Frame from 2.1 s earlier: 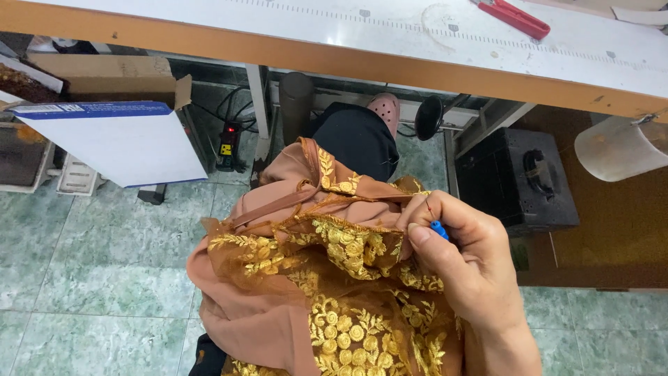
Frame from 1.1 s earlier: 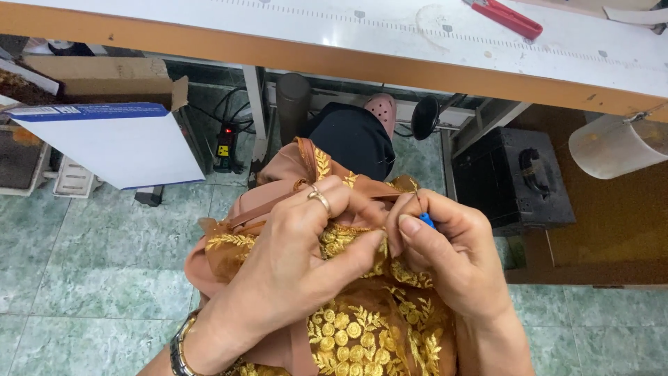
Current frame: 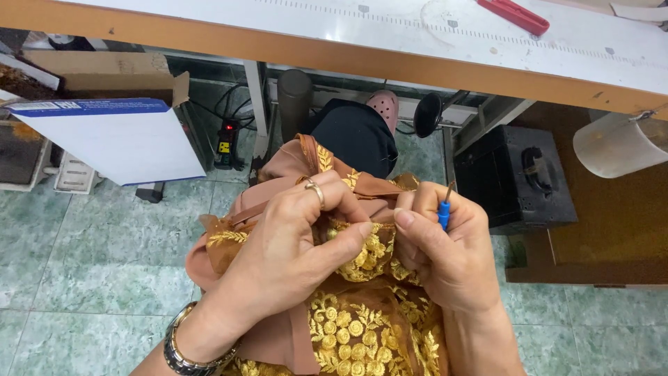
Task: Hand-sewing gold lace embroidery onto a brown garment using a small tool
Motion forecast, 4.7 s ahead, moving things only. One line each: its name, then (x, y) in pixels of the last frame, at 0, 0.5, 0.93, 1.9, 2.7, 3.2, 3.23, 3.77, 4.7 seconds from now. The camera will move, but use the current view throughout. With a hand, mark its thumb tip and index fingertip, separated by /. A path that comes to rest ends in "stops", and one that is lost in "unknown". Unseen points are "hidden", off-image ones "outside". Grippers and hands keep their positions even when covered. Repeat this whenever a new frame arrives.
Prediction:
blue-handled seam ripper: (444, 211) (440, 216) (454, 211) (451, 212) (434, 221) (433, 224) (430, 226) (425, 230) (480, 248)
left hand: (363, 226)/(357, 234) (377, 228)/(370, 230) (372, 231)/(374, 229) (390, 238)/(394, 233) (365, 234)/(367, 232) (373, 234)/(364, 232) (372, 235)/(368, 230) (366, 228)/(366, 231) (360, 217)/(370, 213)
right hand: (395, 213)/(433, 238) (394, 215)/(429, 242) (406, 216)/(442, 238) (408, 220)/(441, 239) (398, 225)/(409, 248) (386, 209)/(421, 243) (384, 210)/(417, 244) (395, 207)/(405, 251) (412, 250)/(418, 249)

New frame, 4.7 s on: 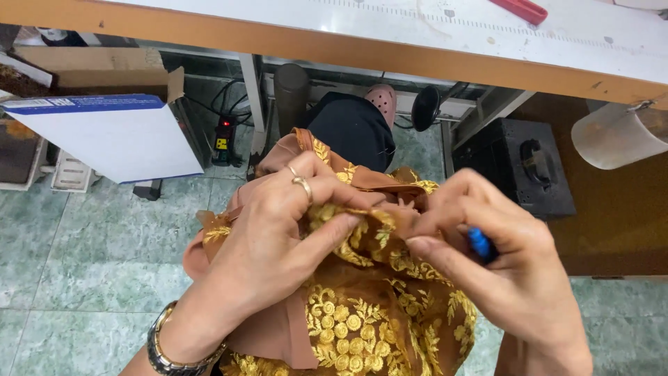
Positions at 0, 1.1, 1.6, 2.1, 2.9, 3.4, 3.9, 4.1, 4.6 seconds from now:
brown garment with gold lace embroidery: (334, 269) (350, 267) (342, 270) (337, 269) (338, 268) (340, 266) (355, 259) (357, 259) (350, 262)
blue-handled seam ripper: (478, 241) (477, 177) (485, 175) (452, 184) (485, 194) (464, 262) (499, 203) (559, 181) (476, 243)
left hand: (356, 211)/(367, 208) (354, 195)/(347, 199) (373, 232)/(374, 204) (392, 222)/(389, 216) (370, 217)/(374, 173) (351, 184)/(409, 162) (377, 204)/(392, 206) (399, 213)/(398, 209) (402, 202)/(396, 208)
right hand: (409, 245)/(415, 243) (442, 171)/(445, 187) (450, 180)/(450, 190) (434, 180)/(439, 194) (449, 185)/(440, 188) (378, 281)/(430, 204) (451, 205)/(452, 208) (518, 177)/(512, 189) (429, 234)/(420, 208)

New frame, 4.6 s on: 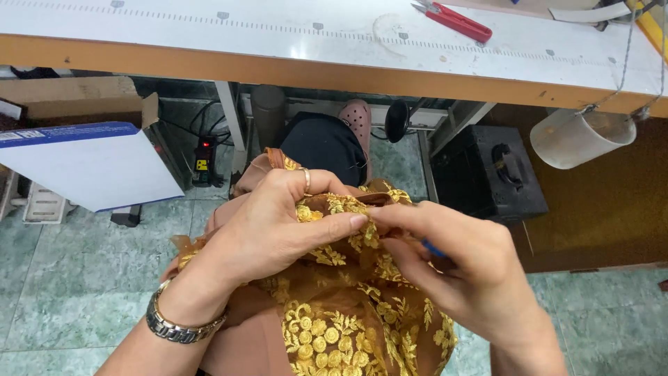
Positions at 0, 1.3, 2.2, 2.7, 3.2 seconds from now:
blue-handled seam ripper: (433, 249) (462, 214) (477, 230) (454, 219) (437, 217)
left hand: (364, 215)/(361, 220) (354, 279)/(346, 280) (363, 249)/(357, 252) (364, 255)/(358, 259) (364, 252)/(355, 258)
right hand: (391, 243)/(380, 219) (428, 213)/(424, 208) (437, 228)/(416, 229) (393, 221)/(399, 237) (383, 221)/(388, 231)

